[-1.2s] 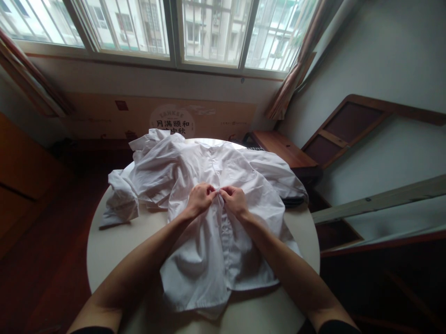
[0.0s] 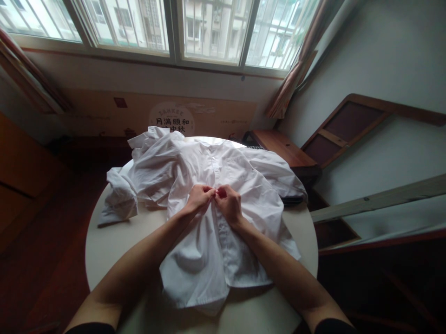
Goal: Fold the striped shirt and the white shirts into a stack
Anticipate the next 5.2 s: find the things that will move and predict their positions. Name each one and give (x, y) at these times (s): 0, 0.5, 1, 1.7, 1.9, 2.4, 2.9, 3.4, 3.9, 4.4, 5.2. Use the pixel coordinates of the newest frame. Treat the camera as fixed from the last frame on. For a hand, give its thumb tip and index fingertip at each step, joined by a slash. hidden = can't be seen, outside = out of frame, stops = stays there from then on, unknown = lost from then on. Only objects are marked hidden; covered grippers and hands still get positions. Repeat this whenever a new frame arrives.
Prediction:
white button-up shirt: (217, 213) (217, 213) (218, 212) (217, 207) (217, 200) (217, 205) (216, 210) (215, 205) (219, 186) (215, 174) (216, 173)
left hand: (215, 191)/(216, 195) (215, 190)/(216, 193) (214, 190)/(215, 194) (210, 236)/(203, 227) (206, 229)/(200, 218) (211, 227)/(208, 225) (184, 161)/(179, 151) (174, 151)/(163, 147) (147, 106)/(142, 110) (213, 192)/(206, 180) (200, 230)/(204, 229)
right hand: (217, 193)/(217, 193) (217, 192)/(217, 195) (216, 193)/(218, 194) (223, 216)/(224, 218) (224, 199)/(224, 204) (221, 238)/(224, 236) (243, 160)/(251, 148) (241, 160)/(245, 161) (259, 127)/(259, 127) (219, 186)/(220, 172) (242, 226)/(239, 229)

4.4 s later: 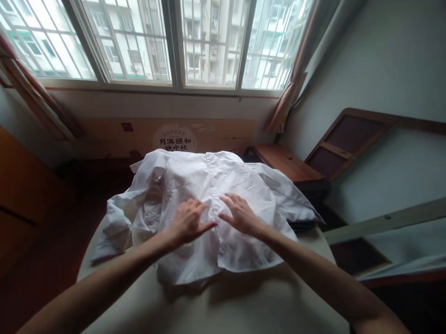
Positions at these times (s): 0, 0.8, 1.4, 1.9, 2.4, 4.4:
left hand: (214, 221)/(207, 207) (201, 272)/(206, 270) (221, 234)/(215, 232) (215, 228)/(212, 227) (216, 223)/(214, 224) (218, 219)/(218, 226)
right hand: (221, 213)/(221, 196) (250, 264)/(246, 267) (220, 226)/(222, 224) (217, 226)/(221, 225) (224, 219)/(221, 222) (219, 223)/(218, 223)

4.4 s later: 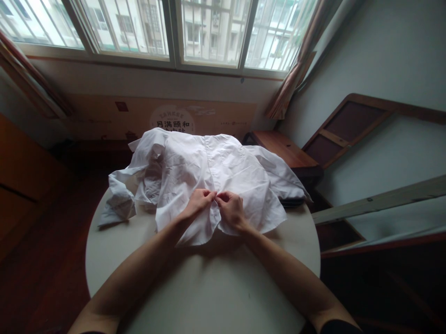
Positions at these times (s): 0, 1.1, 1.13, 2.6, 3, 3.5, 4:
white button-up shirt: (214, 176) (213, 176) (213, 176) (213, 169) (214, 175) (212, 194) (210, 206)
left hand: (215, 194)/(215, 201) (217, 194)/(216, 198) (217, 194)/(217, 198) (173, 211)/(170, 209) (154, 201)/(151, 203) (153, 257)/(160, 268) (142, 173)/(133, 163)
right hand: (216, 197)/(216, 198) (220, 196)/(217, 197) (221, 196)/(217, 197) (278, 223)/(268, 220) (304, 203)/(300, 200) (305, 247)/(298, 254) (229, 200)/(223, 187)

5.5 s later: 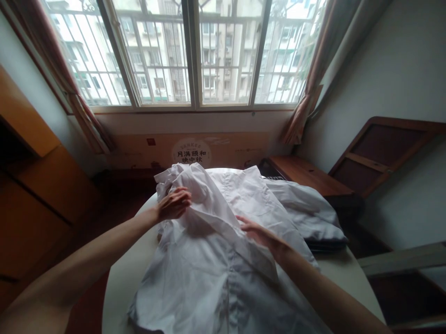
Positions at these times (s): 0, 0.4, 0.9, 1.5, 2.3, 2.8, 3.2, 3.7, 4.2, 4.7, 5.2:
left hand: (186, 201)/(187, 203) (184, 174)/(181, 178) (205, 179)/(210, 174) (194, 167)/(191, 167) (235, 304)/(248, 263) (226, 235)/(235, 228) (205, 197)/(217, 199) (226, 205)/(225, 208) unknown
right hand: (243, 234)/(235, 220) (237, 237)/(232, 233) (215, 278)/(205, 244) (222, 293)/(216, 241) unknown

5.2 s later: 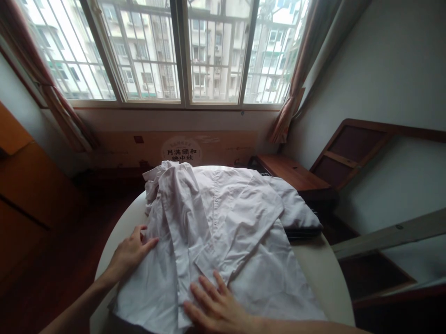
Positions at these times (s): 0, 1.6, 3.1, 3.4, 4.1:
white button-up shirt: (215, 237) (225, 235) (239, 239) (237, 232) (232, 228)
left hand: (156, 237)/(147, 229) (175, 179)/(171, 179) (216, 198)/(213, 187) (218, 195)/(213, 183) (219, 200)/(212, 189)
right hand: (197, 330)/(188, 302) (146, 321)/(135, 326) unknown

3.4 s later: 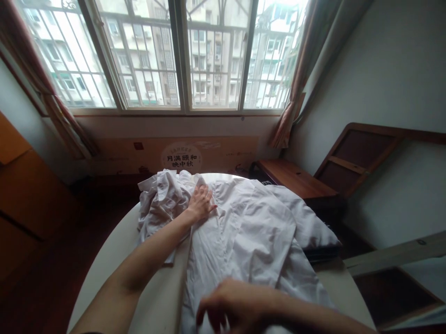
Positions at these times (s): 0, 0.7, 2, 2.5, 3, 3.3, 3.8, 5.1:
white button-up shirt: (238, 250) (233, 245) (239, 258) (236, 247) (237, 247) (235, 246) (238, 253) (247, 265)
left hand: (218, 207)/(212, 193) (219, 212)/(212, 199) (207, 201)/(208, 187) (215, 196)/(210, 184) (218, 197)/(211, 190) (214, 195)/(212, 183) (225, 202)/(220, 190) (287, 216)/(278, 198)

